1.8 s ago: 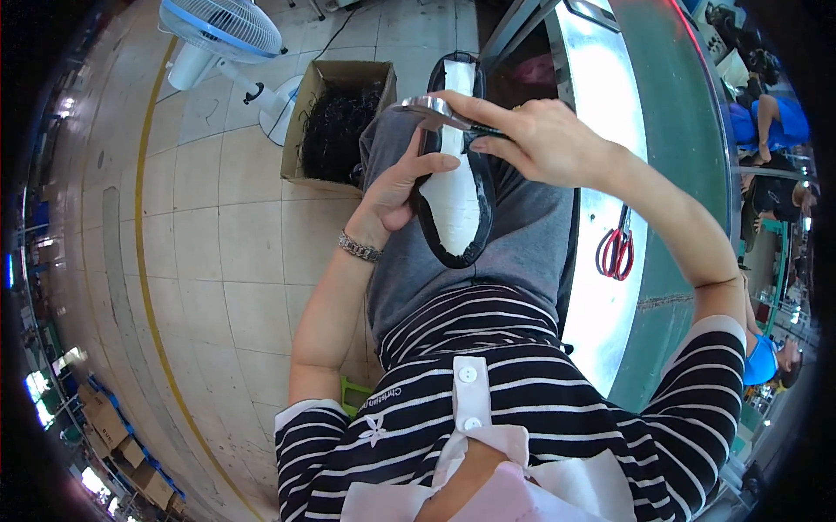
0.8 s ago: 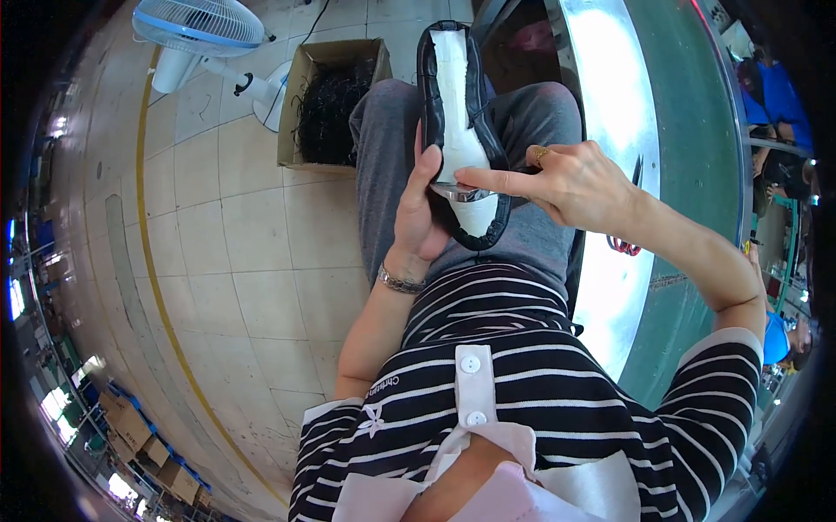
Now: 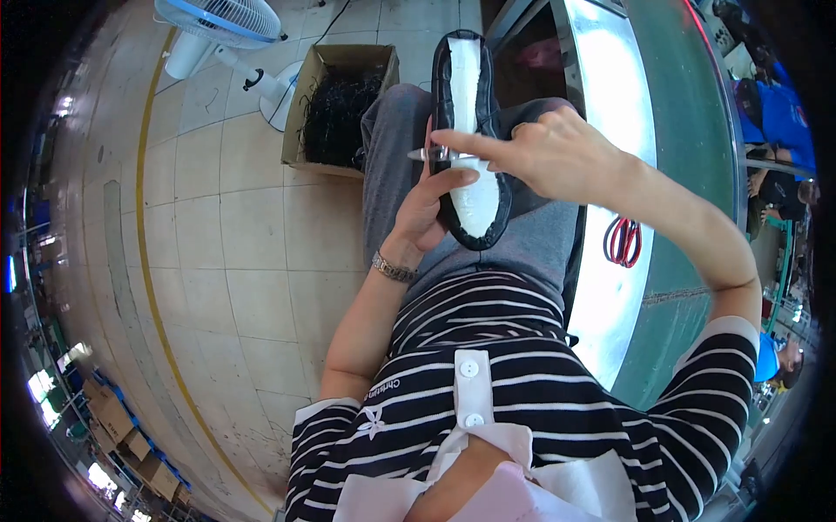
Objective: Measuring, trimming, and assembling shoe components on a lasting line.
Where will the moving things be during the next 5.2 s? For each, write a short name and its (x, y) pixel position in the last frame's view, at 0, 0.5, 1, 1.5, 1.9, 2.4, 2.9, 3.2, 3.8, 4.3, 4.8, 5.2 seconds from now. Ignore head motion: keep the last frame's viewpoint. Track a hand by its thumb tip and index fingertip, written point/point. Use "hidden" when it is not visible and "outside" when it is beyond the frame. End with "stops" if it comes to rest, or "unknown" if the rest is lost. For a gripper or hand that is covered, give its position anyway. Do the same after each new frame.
black leather boot on a last: (468, 130) (463, 139) (461, 141) (462, 142) (472, 133) (481, 129) (476, 137) (483, 132) (487, 133) (441, 127) (439, 134) (438, 139)
lasting pliers with green-black handles: (477, 158) (502, 171) (499, 199) (508, 185) (472, 171) (497, 200) (480, 180) (488, 174) (516, 209) (452, 76) (345, 79) (327, 85)
left hand: (464, 170)/(474, 159) (407, 170)/(466, 161) (416, 171)/(448, 157) (421, 168)/(440, 151) (500, 210)/(444, 148) (509, 213)/(455, 147) (508, 215)/(451, 148) (510, 221)/(455, 150) (508, 231)/(454, 160) (428, 176)/(421, 163) (435, 183)/(421, 170) (431, 187)/(420, 169)
right hand: (513, 154)/(439, 130) (547, 167)/(484, 153) (533, 211)/(483, 181) (532, 209)/(494, 160) (519, 179)/(452, 153) (505, 193)/(447, 164) (520, 188)/(455, 161) (515, 196)/(466, 168) (536, 203)/(480, 170) (478, 93)/(450, 53) (362, 60)/(357, 65) (388, 99)/(313, 85)

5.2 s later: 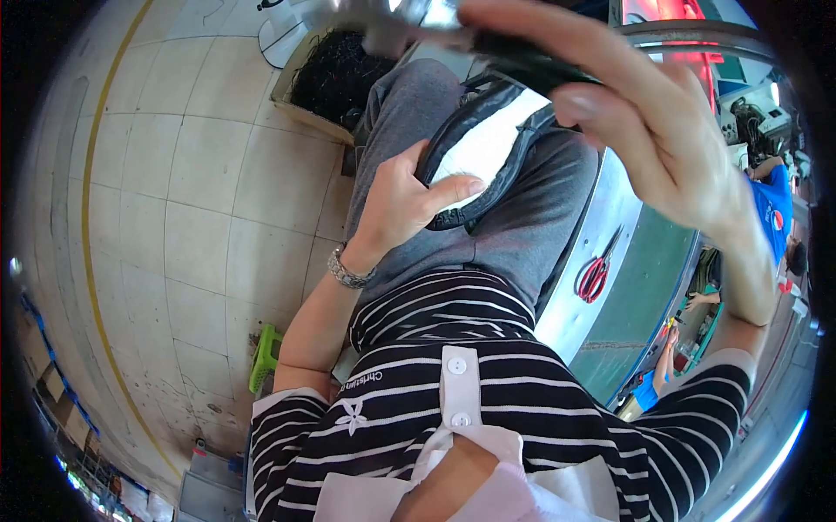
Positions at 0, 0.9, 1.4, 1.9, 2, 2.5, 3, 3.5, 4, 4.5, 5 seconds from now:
black leather boot on a last: (496, 141) (506, 149) (502, 152) (504, 151) (504, 150) (498, 150) (499, 154) (513, 151) (513, 158) (513, 188) (501, 194)
lasting pliers with green-black handles: (503, 50) (541, 145) (554, 127) (641, 117) (579, 110) (563, 159) (639, 203) (583, 224) (608, 229) (616, 205) (616, 205)
left hand: (477, 187)/(458, 160) (494, 216)/(481, 192) (497, 228)/(487, 209) (498, 233)/(489, 216) (499, 231)/(489, 215) (502, 235)/(492, 219) (505, 249)/(494, 218) (512, 246)/(501, 202) (540, 165)/(505, 127) (493, 247)/(497, 145) (481, 253)/(483, 158)
right hand: (558, 108)/(489, 39) (570, 183)/(554, 136) (588, 178)/(575, 129) (627, 144)/(643, 104) (592, 135)/(588, 93) (580, 205)/(573, 152) (625, 245)/(651, 196) (582, 261)/(597, 217) (599, 249)/(609, 232) (579, 223)/(589, 204) (534, 269)/(557, 213)

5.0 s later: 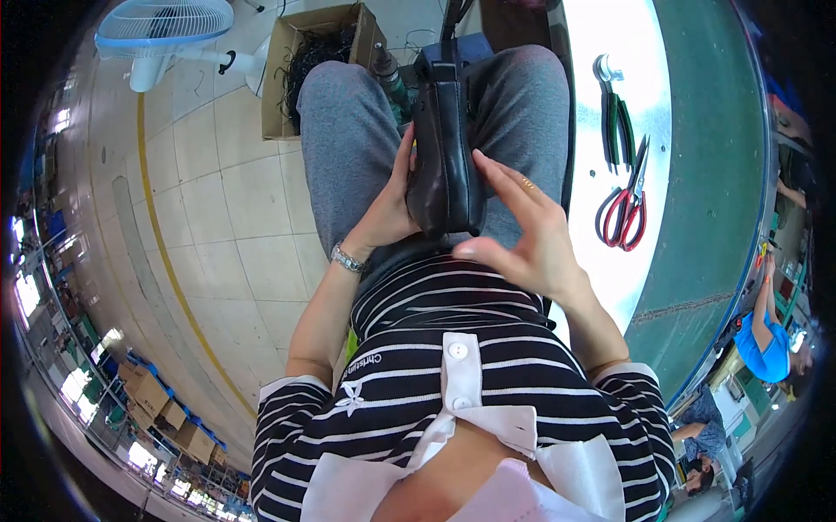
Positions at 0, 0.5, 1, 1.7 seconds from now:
black leather boot on a last: (445, 154) (438, 188) (370, 110) (405, 146)
left hand: (446, 224)/(408, 127) (435, 238)/(403, 143) (334, 156)/(349, 109) (409, 216)/(418, 104)
right hand: (459, 241)/(482, 159) (499, 237)/(488, 179) (459, 243)/(447, 164) (476, 210)/(466, 179)

